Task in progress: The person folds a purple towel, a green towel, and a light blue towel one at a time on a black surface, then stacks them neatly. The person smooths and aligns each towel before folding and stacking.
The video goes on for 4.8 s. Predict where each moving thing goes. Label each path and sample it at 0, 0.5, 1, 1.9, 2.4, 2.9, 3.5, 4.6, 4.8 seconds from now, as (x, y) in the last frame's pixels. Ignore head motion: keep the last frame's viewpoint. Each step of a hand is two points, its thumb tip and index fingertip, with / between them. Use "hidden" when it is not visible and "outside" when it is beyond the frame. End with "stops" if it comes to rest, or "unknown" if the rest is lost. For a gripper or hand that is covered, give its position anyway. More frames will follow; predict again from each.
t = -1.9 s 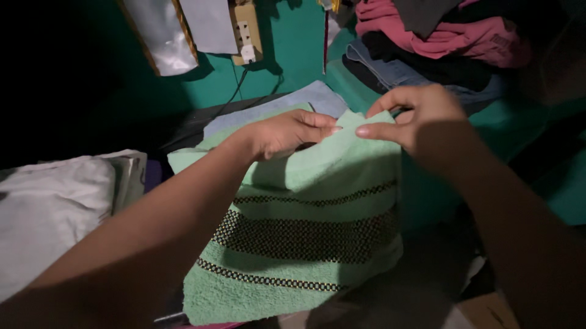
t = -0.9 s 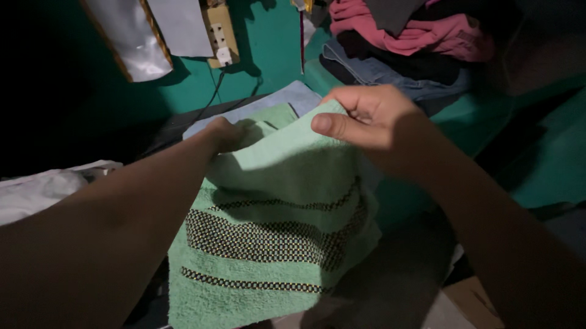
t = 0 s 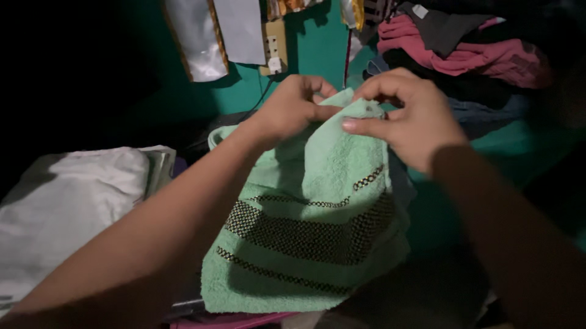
green towel with dark checkered stripes: (307, 215) (297, 217) (295, 220) (295, 221) (290, 225) (297, 192) (277, 160) (260, 85) (277, 122)
left hand: (339, 113)/(336, 103) (319, 119)/(319, 112) (313, 136)/(320, 131) (319, 145)/(326, 151) (312, 122)/(317, 111) (252, 191)/(242, 161) (137, 101)/(113, 63) (60, 55)/(160, 60) (105, 89)/(208, 104)
right hand: (350, 126)/(356, 108) (337, 135)/(337, 115) (326, 170)/(322, 151) (337, 165)/(335, 142) (326, 144)/(323, 125) (345, 81)/(340, 68) (380, 20)/(372, 24) (333, 55)/(324, 73) (330, 77)/(322, 89)

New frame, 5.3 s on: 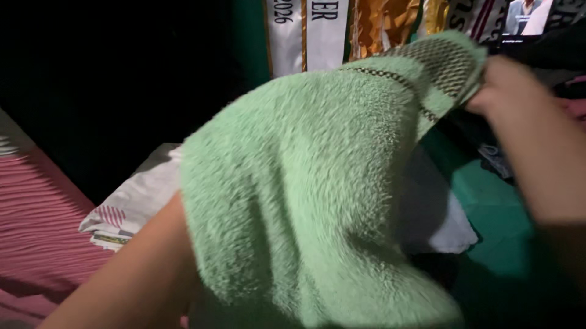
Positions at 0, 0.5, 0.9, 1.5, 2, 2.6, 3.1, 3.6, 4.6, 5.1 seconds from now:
green towel with dark checkered stripes: (311, 183) (260, 98) (274, 186) (251, 200) (260, 196) (259, 179) (279, 192) (265, 166) (277, 171) (279, 194)
left hand: (255, 74)/(241, 68) (221, 81)/(207, 77) (151, 149)/(141, 155) (163, 170)/(105, 172) (153, 144)/(107, 164) (161, 72)/(144, 40) (168, 161)/(153, 169) (112, 61)/(107, 69) (84, 129)/(78, 103) (113, 209)/(92, 222)
right hand: (437, 106)/(420, 110) (493, 83)/(483, 70) (434, 200)/(428, 197) (392, 161)/(386, 154) (367, 146)/(365, 147) (407, 110)/(401, 105) (417, 208)/(407, 201) (426, 87)/(422, 86) (455, 120)/(450, 83) (342, 235)/(346, 212)

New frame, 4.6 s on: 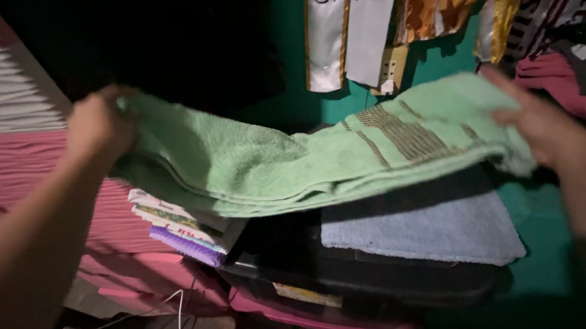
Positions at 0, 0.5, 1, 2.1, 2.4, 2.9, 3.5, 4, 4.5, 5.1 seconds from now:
green towel with dark checkered stripes: (307, 164) (308, 187) (295, 191) (304, 191) (315, 191) (313, 188) (294, 180) (305, 180) (308, 186) (317, 190)
left hand: (135, 118)/(131, 95) (156, 193)/(138, 203) (127, 156)/(123, 163) (108, 178)/(131, 176) (135, 201)/(138, 202) (200, 206)/(207, 216) (267, 199)/(278, 215) (277, 220)/(281, 234) (281, 222)/(273, 220) (197, 222)/(201, 234)
right hand: (495, 120)/(491, 81) (369, 232)/(374, 209) (363, 226)/(373, 216) (375, 244)/(377, 229) (372, 259)/(369, 240) (385, 243)/(386, 229) (467, 207)/(460, 194) (503, 234)/(495, 218) (514, 220)/(507, 212) (371, 193)/(368, 189)

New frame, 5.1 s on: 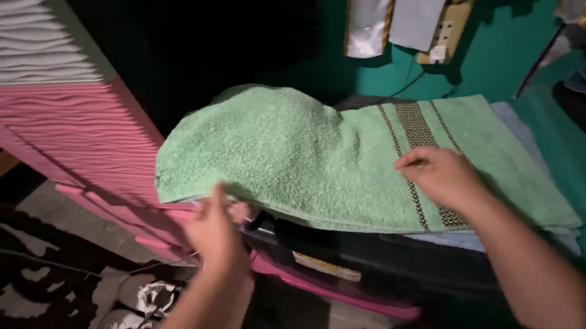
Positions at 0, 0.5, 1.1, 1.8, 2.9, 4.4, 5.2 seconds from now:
green towel with dark checkered stripes: (343, 164) (344, 164) (347, 170) (345, 166) (340, 157) (311, 155) (319, 157)
left hand: (220, 188)/(223, 199) (166, 191)/(153, 192) (225, 95)/(211, 104) (220, 81)/(199, 68) (181, 119)/(157, 123) (467, 166)/(456, 147) (521, 191)/(503, 151)
right hand: (402, 172)/(399, 168) (353, 175)/(353, 174) (359, 110)/(360, 108) (361, 126)/(372, 99) (484, 186)/(545, 172) (467, 138)/(470, 132) (514, 158)/(505, 152)

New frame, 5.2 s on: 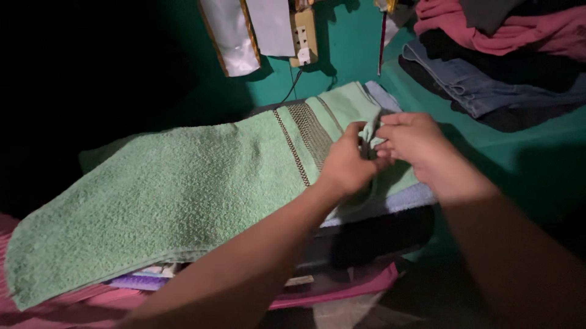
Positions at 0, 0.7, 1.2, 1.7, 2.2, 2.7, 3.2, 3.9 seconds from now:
green towel with dark checkered stripes: (220, 187) (217, 190) (216, 184) (218, 186) (213, 180) (220, 178) (220, 182) (239, 169)
left hand: (390, 156)/(369, 126) (369, 128)/(352, 134) (348, 120)/(332, 111) (328, 112)/(321, 107) (364, 121)/(359, 130) (349, 116)/(340, 121) (347, 99)/(333, 95) (355, 111)/(358, 111)
right hand: (380, 128)/(374, 125) (420, 160)/(432, 168) (396, 128)/(393, 131) (399, 169)/(422, 176) (374, 104)/(375, 118) (391, 121)/(395, 123) (390, 118)/(391, 122) (415, 161)/(418, 137)

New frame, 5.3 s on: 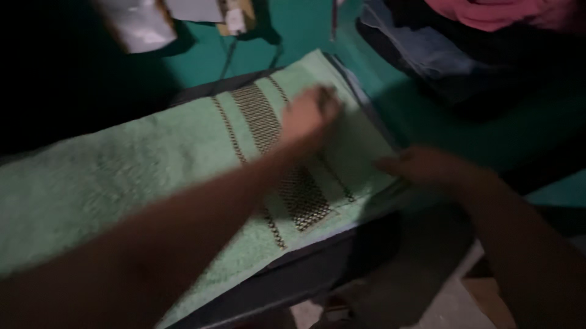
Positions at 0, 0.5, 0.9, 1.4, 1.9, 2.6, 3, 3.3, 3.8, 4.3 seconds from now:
green towel with dark checkered stripes: (188, 178) (144, 212) (169, 195) (185, 208) (158, 225) (33, 305) (23, 296) (17, 303) (139, 234) (141, 224)
left hand: (340, 99)/(331, 88) (242, 207)/(236, 172) (92, 237)/(88, 209) outside outside outside outside outside outside outside
right hand: (377, 167)/(392, 176) (370, 148)/(370, 144) (376, 152)/(392, 159) (390, 140)/(407, 155) (131, 247)/(163, 196) outside outside outside outside outside

